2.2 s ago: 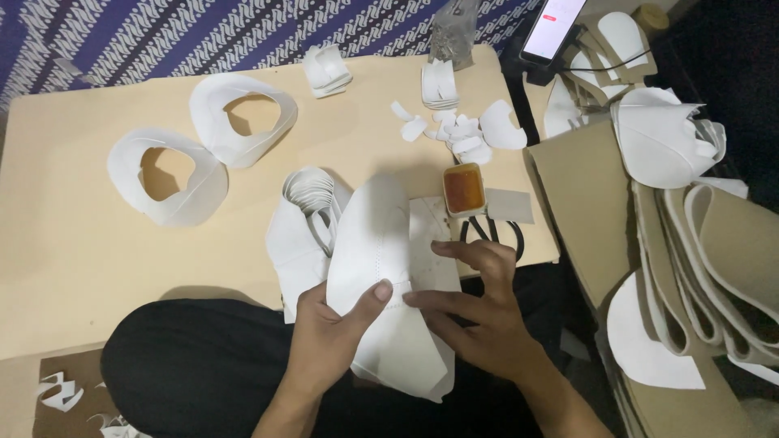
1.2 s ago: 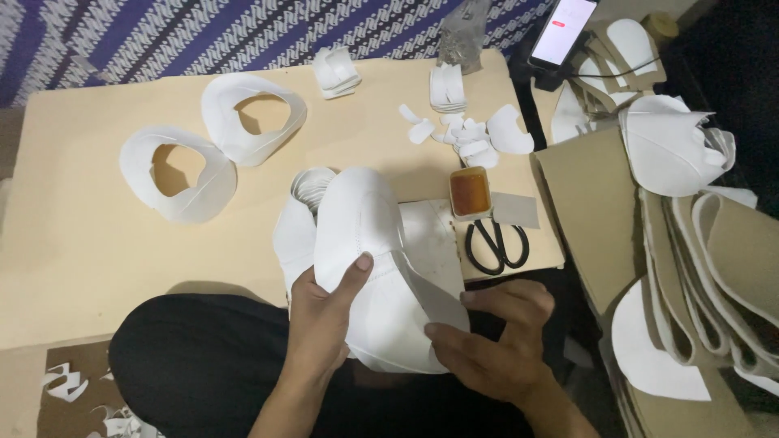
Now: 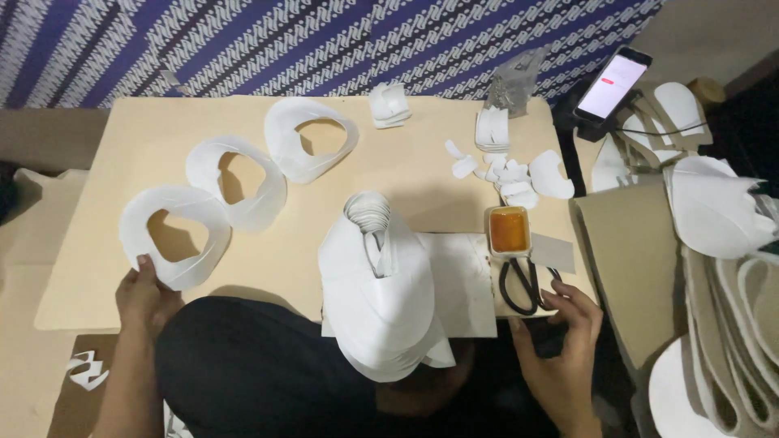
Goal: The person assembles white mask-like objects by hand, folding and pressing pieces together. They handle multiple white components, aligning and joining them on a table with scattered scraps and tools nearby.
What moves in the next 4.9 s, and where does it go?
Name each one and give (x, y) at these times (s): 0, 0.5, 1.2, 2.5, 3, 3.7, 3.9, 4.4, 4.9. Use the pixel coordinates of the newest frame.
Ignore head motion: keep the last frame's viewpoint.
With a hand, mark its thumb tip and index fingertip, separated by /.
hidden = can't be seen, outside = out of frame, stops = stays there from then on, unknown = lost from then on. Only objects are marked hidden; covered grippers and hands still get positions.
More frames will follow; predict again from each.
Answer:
white shoe upper: (195, 219) (210, 226) stops
white shoe upper: (380, 292) (380, 292) (380, 292) (417, 286) (420, 270) (464, 269) (520, 292) (532, 364) (537, 353)
left hand: (143, 255)/(154, 256) (150, 293)/(133, 294) (365, 271)/(316, 254) (343, 251)/(308, 253) (331, 231)/(310, 240) (314, 210)/(328, 206) (283, 224)/(315, 193) (404, 300)/(456, 274) (423, 315)/(426, 294)
right hand: (515, 322)/(547, 295) (522, 284)/(539, 260) (513, 250)/(506, 240) (516, 271)/(531, 251) (514, 269)/(534, 245) (511, 270)/(536, 244) (515, 273)/(531, 253) (531, 271)/(542, 274) (534, 347)/(526, 319)

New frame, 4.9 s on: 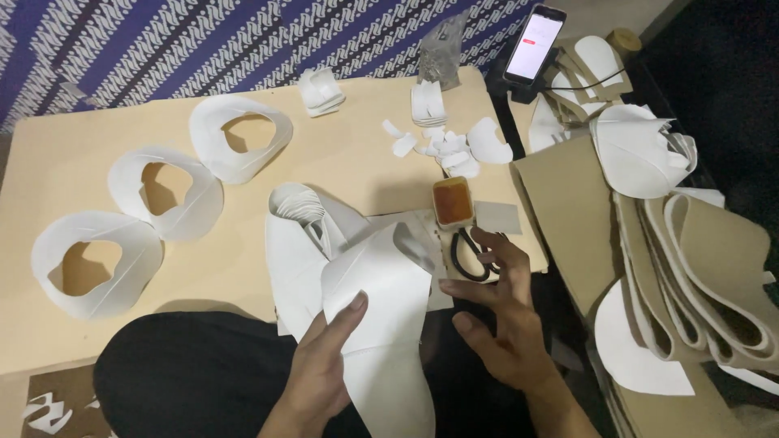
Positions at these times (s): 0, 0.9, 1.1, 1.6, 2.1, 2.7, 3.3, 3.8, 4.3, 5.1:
white shoe upper: (380, 322) (376, 325) (377, 323) (376, 321) (370, 312) (379, 312) (377, 313) (373, 318) (353, 286) (355, 290)
left hand: (357, 300)/(366, 279) (355, 297)/(366, 270) (354, 294)/(368, 270) (343, 278)/(379, 256) (336, 266)/(368, 242) (381, 296)/(388, 275) (379, 292)/(388, 281) (355, 275)/(370, 254) (325, 298)/(345, 262) (309, 279)/(341, 244)
right hand: (463, 313)/(452, 287) (444, 295)/(428, 271) (444, 302)/(421, 276) (438, 331)/(409, 307) (431, 331)/(424, 296) (413, 311)/(405, 280) (414, 316)/(402, 293) (409, 314)/(415, 285) (402, 293)/(411, 258) (408, 319)/(397, 291)

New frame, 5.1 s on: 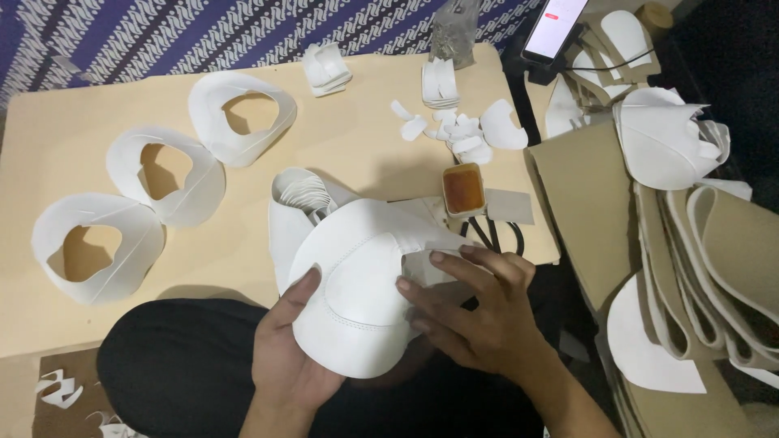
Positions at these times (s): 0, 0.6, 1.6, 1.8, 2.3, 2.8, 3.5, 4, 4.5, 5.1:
white shoe upper: (363, 282) (357, 276) (363, 276) (344, 260) (354, 255) (363, 258) (370, 274) (360, 267) (354, 270) (357, 275)
left hand: (314, 271)/(349, 234) (309, 257)/(346, 227) (371, 288)/(346, 326) (343, 273)/(346, 288) (347, 284)/(356, 257) (362, 285)/(371, 284) (374, 282)/(383, 289) (359, 264)/(368, 261) (348, 258)/(357, 260) (344, 295)/(355, 258)
right hand: (418, 313)/(407, 285) (422, 313)/(421, 285) (426, 325)/(429, 301) (480, 217)/(486, 192) (453, 209)/(457, 196) (475, 223)/(486, 217) (415, 301)/(397, 297) (423, 317)/(411, 319) (417, 329)/(416, 335) (434, 285)/(438, 293)

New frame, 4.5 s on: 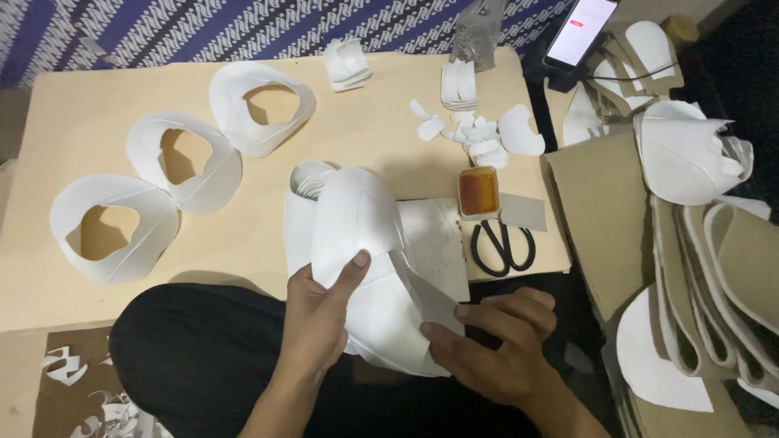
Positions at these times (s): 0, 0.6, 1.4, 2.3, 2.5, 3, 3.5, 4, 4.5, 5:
white shoe upper: (368, 265) (367, 270) (170, 49) (195, 113) stops
stack of nested white shoe uppers: (301, 219) (301, 219) (301, 219) (340, 263) (324, 259) (248, 238) (264, 228) stops
left hand: (363, 252)/(371, 255) (357, 289)/(369, 253) (135, 56)/(148, 57) (347, 255)/(297, 265) (335, 225)/(299, 247) (261, 205)/(232, 211) (255, 220)/(206, 196) (563, 397)/(594, 390) (383, 144)/(379, 134) (358, 91)/(347, 71)
right hand: (430, 327)/(429, 333) (447, 285)/(451, 293) (466, 257)/(485, 224) (377, 257)/(417, 221) (358, 252)/(404, 224) (289, 258)/(351, 208) (463, 216)/(506, 176) (446, 210)/(462, 184) (477, 214)/(480, 193) (485, 224)/(496, 201)

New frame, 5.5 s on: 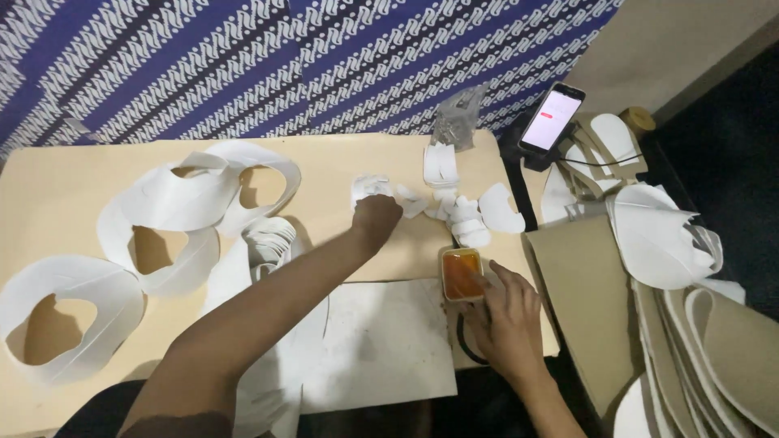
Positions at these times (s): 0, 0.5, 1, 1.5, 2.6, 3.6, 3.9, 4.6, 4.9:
small stack of white U-shaped pieces: (370, 191) (366, 192) (363, 216) stops
white U-shaped piece: hidden hidden (362, 193) (390, 352) outside outside outside (400, 430) (402, 434)
left hand: (368, 219)/(380, 223) (371, 211)/(371, 209) (359, 193)/(354, 189) (370, 364)/(360, 329) outside outside (404, 427)/(411, 422) (372, 400)/(387, 389) outside/(414, 435)
right hand: (464, 307)/(479, 276) (465, 324)/(473, 302) (478, 320)/(487, 306) (426, 363)/(462, 299) outside outside outside outside/(447, 396) outside/(442, 395)

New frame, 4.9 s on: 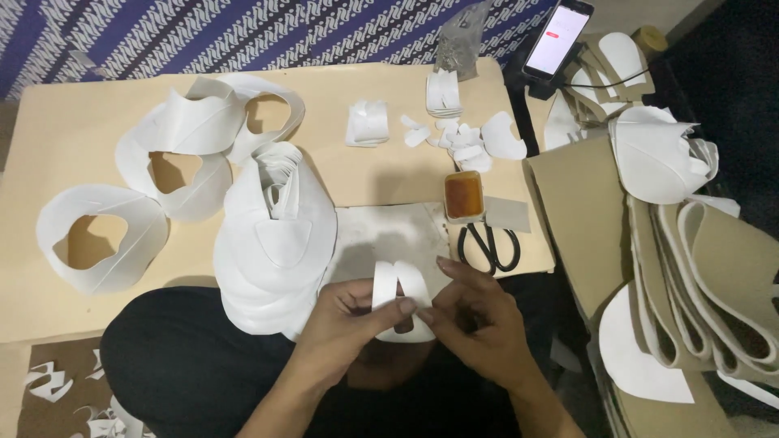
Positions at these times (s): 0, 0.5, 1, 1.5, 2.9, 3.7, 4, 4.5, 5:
white U-shaped piece: (405, 299) (402, 309) (392, 293) (386, 290) (384, 285) (409, 254) (401, 307) (391, 286) (385, 283)
left hand: (412, 305)/(416, 303) (402, 294)/(409, 298) (391, 278)/(396, 272) (398, 287)/(394, 267) (390, 274)/(384, 277) (364, 264)/(387, 250) (374, 294)/(416, 279) (405, 284)/(407, 286) (396, 288)/(384, 301)
right hand: (426, 315)/(440, 264) (433, 327)/(418, 295) (441, 323)/(422, 295) (444, 317)/(426, 293) (452, 301)/(419, 288) (423, 278)/(486, 221) (421, 301)/(448, 219) (443, 220)/(457, 211) (468, 224)/(470, 217)

